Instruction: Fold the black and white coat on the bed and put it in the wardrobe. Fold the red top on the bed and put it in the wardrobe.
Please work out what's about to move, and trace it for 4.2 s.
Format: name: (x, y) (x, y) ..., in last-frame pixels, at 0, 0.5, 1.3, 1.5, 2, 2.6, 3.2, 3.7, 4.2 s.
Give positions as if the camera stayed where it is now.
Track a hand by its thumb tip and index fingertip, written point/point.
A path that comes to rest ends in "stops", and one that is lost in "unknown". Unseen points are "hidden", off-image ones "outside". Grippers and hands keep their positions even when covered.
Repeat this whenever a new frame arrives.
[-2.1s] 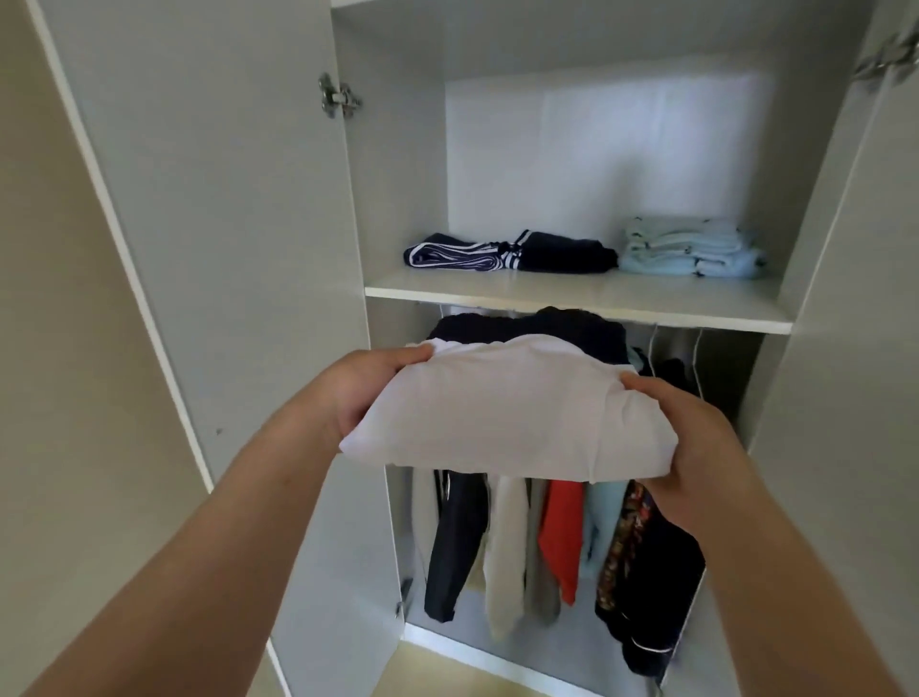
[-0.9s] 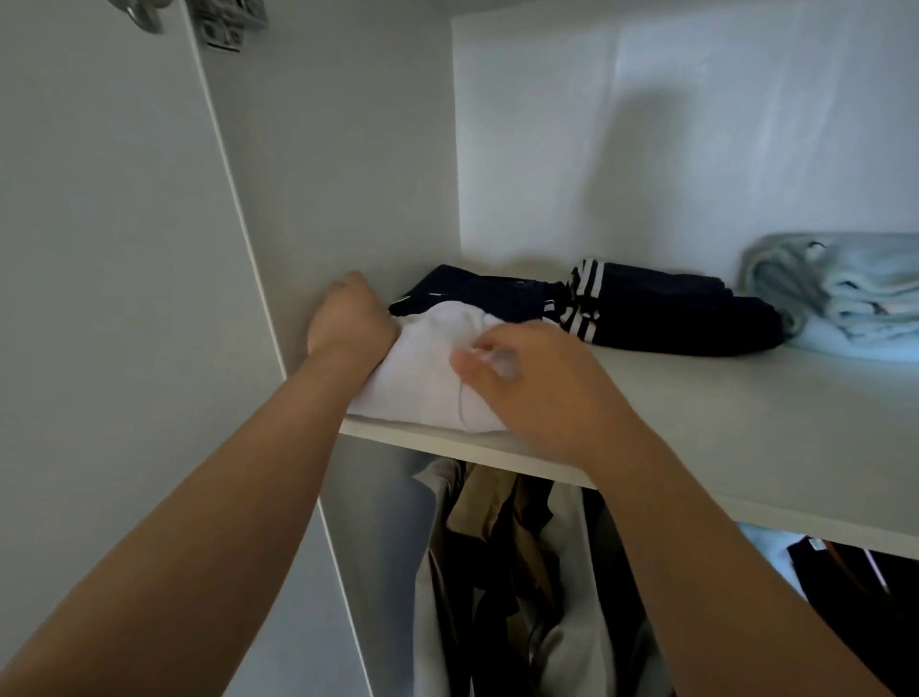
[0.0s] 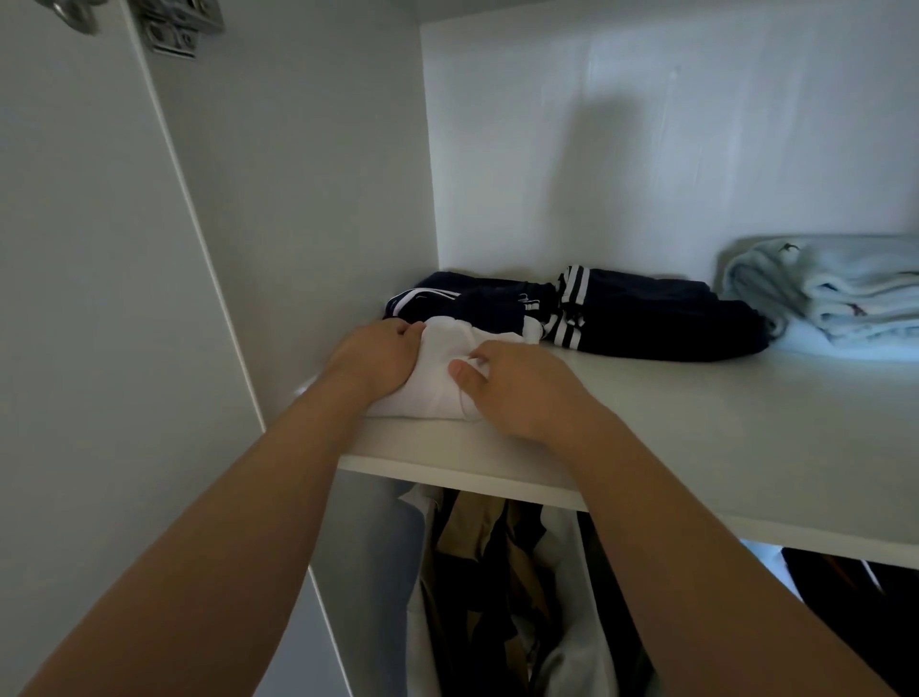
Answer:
left hand: (414, 319)/(407, 337) (403, 307)/(398, 321) unknown
right hand: (455, 360)/(472, 364) (506, 338)/(488, 351) unknown

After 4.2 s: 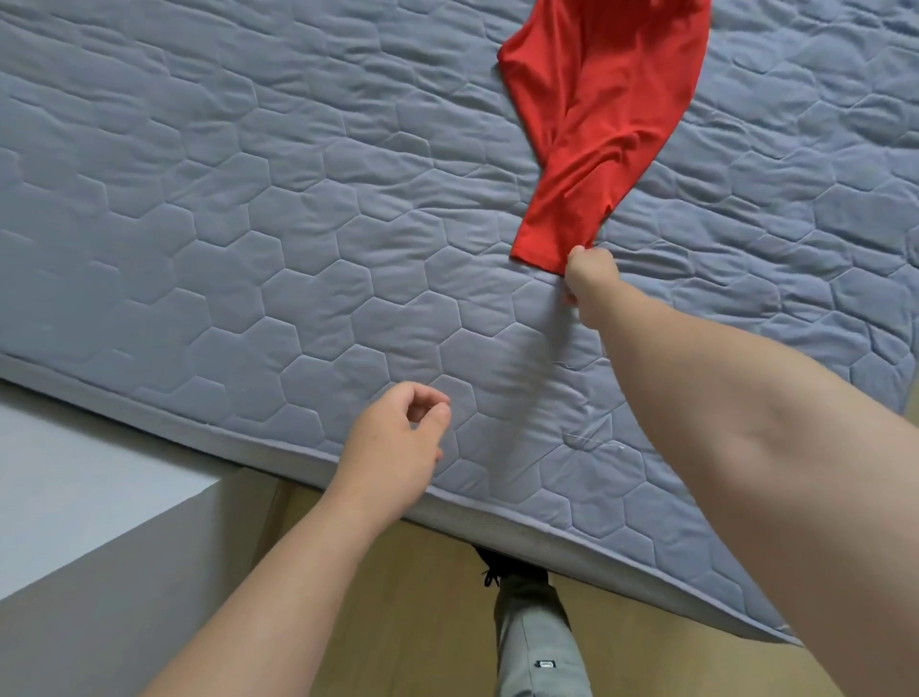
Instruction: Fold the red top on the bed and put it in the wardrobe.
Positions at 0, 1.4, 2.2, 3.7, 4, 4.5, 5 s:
red polo shirt: (603, 93) outside hidden outside (882, 670) (716, 580) outside

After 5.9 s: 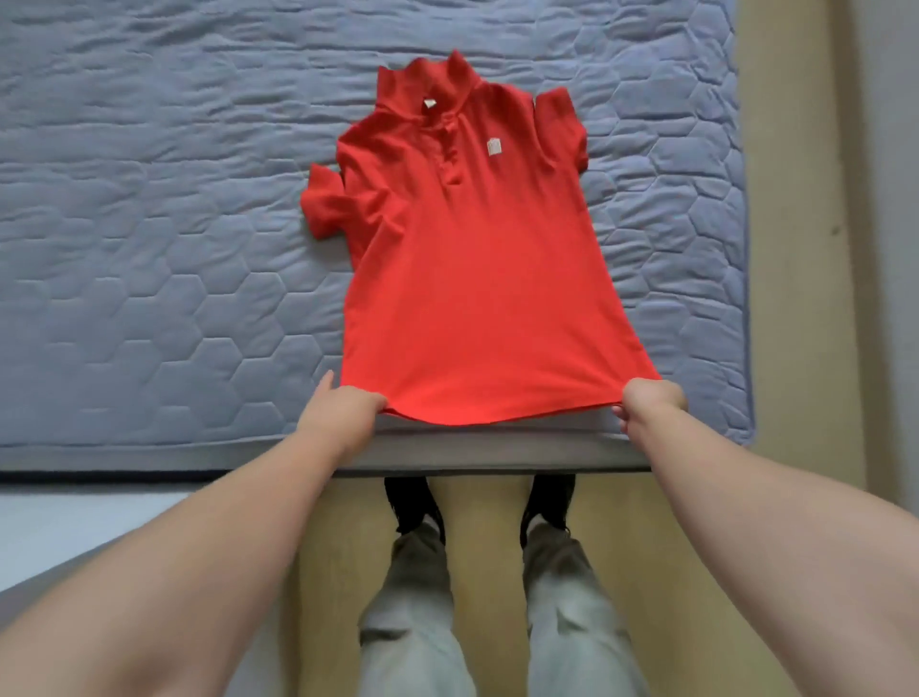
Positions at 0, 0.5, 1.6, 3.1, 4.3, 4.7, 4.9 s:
red polo shirt: (471, 259) (463, 287) (480, 301) (495, 301) (469, 301) (436, 291) (441, 327)
left hand: (353, 410)/(384, 406) (353, 454)/(362, 454) (521, 197)/(528, 166) (583, 155)/(558, 177) (469, 229)/(463, 205) (343, 207)/(324, 200) (319, 223)/(294, 235)
right hand: (634, 398)/(625, 390) (594, 461)/(591, 457) (571, 194)/(582, 198) (550, 244)/(536, 242) (553, 258)/(547, 242) (476, 271)/(460, 239) (422, 273)/(405, 244)

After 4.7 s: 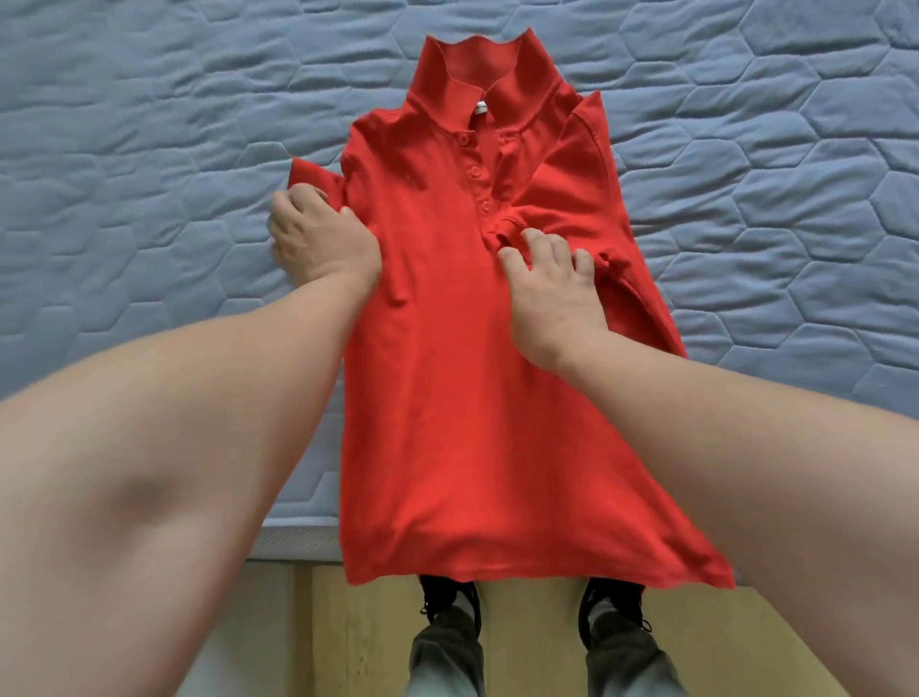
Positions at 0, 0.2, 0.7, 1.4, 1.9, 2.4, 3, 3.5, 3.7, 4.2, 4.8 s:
red polo shirt: (474, 323) (479, 367) (469, 368) (455, 372) (437, 348) (493, 323) (503, 320) (518, 330) (526, 366) (521, 417) (520, 434)
left hand: (339, 205)/(313, 197) (310, 228)/(280, 246) (297, 289)/(281, 273) (237, 241)/(264, 255) (320, 246)/(323, 206) (425, 258)/(419, 251) (413, 135)/(370, 130) (423, 194)/(405, 190) (432, 285)/(420, 280) (415, 479)/(409, 465) (432, 488)/(441, 485)
right hand: (533, 295)/(509, 247) (452, 300)/(428, 257) (361, 288)/(368, 253) (362, 287)/(369, 237) (404, 210)/(391, 235) (480, 211)/(474, 227) (583, 136)/(617, 117) (585, 187)/(592, 173) (595, 273)/(611, 258) (676, 431)/(664, 412) (618, 497)/(613, 479)

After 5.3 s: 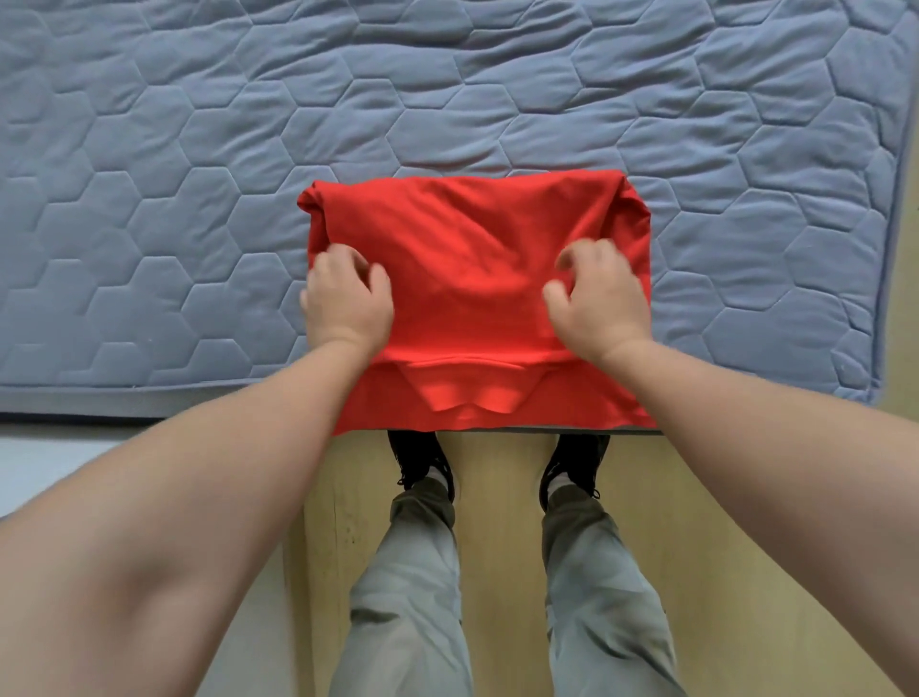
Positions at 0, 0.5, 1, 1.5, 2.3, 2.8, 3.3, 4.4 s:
red polo shirt: (477, 299) (480, 281) (478, 279) (475, 281) (506, 274) (555, 310) (677, 273) (550, 258)
left hand: (375, 267)/(362, 268) (346, 149)/(324, 158) (360, 239)/(346, 270) (368, 333)/(364, 333) (485, 270)/(452, 263) (625, 180)/(613, 169) (799, 110)/(779, 119) (501, 132)/(514, 112)
right hand: (551, 282)/(562, 268) (592, 138)/(589, 157) (555, 231)/(583, 250) (555, 304)/(570, 338) (587, 302)/(589, 345) (605, 351)/(615, 364) (843, 291)/(814, 314) (530, 335)/(526, 320)

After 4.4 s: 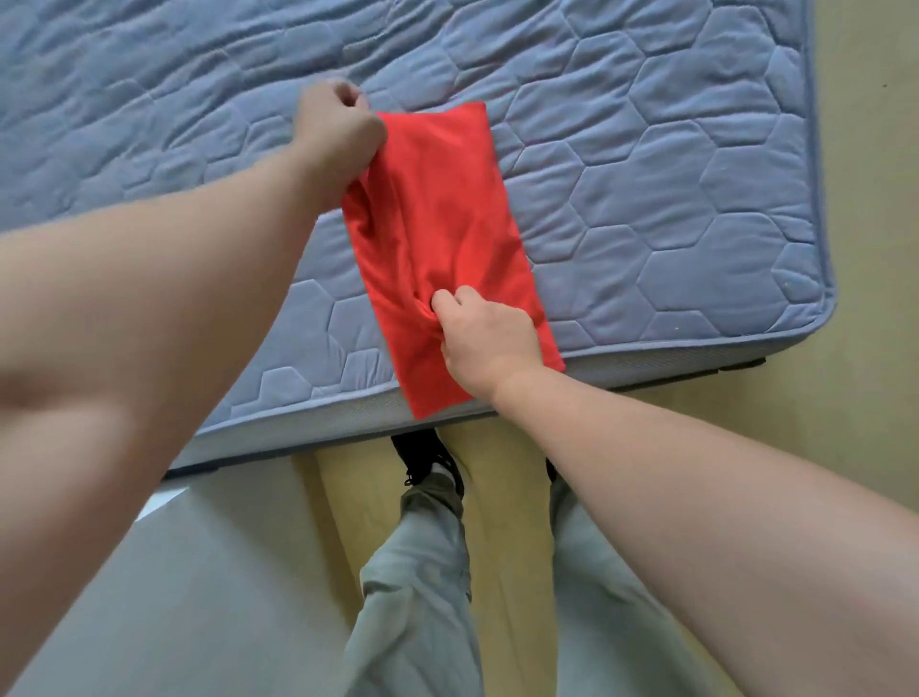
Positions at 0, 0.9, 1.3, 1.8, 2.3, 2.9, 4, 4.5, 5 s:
red polo shirt: (448, 251) (433, 256) (406, 264) (410, 274) (412, 260) (423, 254) (373, 291) hidden hidden
left hand: (366, 146)/(366, 126) (413, 295)/(407, 286) (359, 313)/(325, 228) (372, 294)/(338, 271) (352, 294)/(354, 291) (319, 191)/(319, 211) (303, 270)/(327, 271) unknown
right hand: (452, 328)/(445, 314) (467, 262)/(472, 257) (477, 277)/(517, 191) (454, 268)/(471, 233) (504, 292)/(481, 271) (490, 172)/(510, 204) (435, 239)/(463, 237) unknown

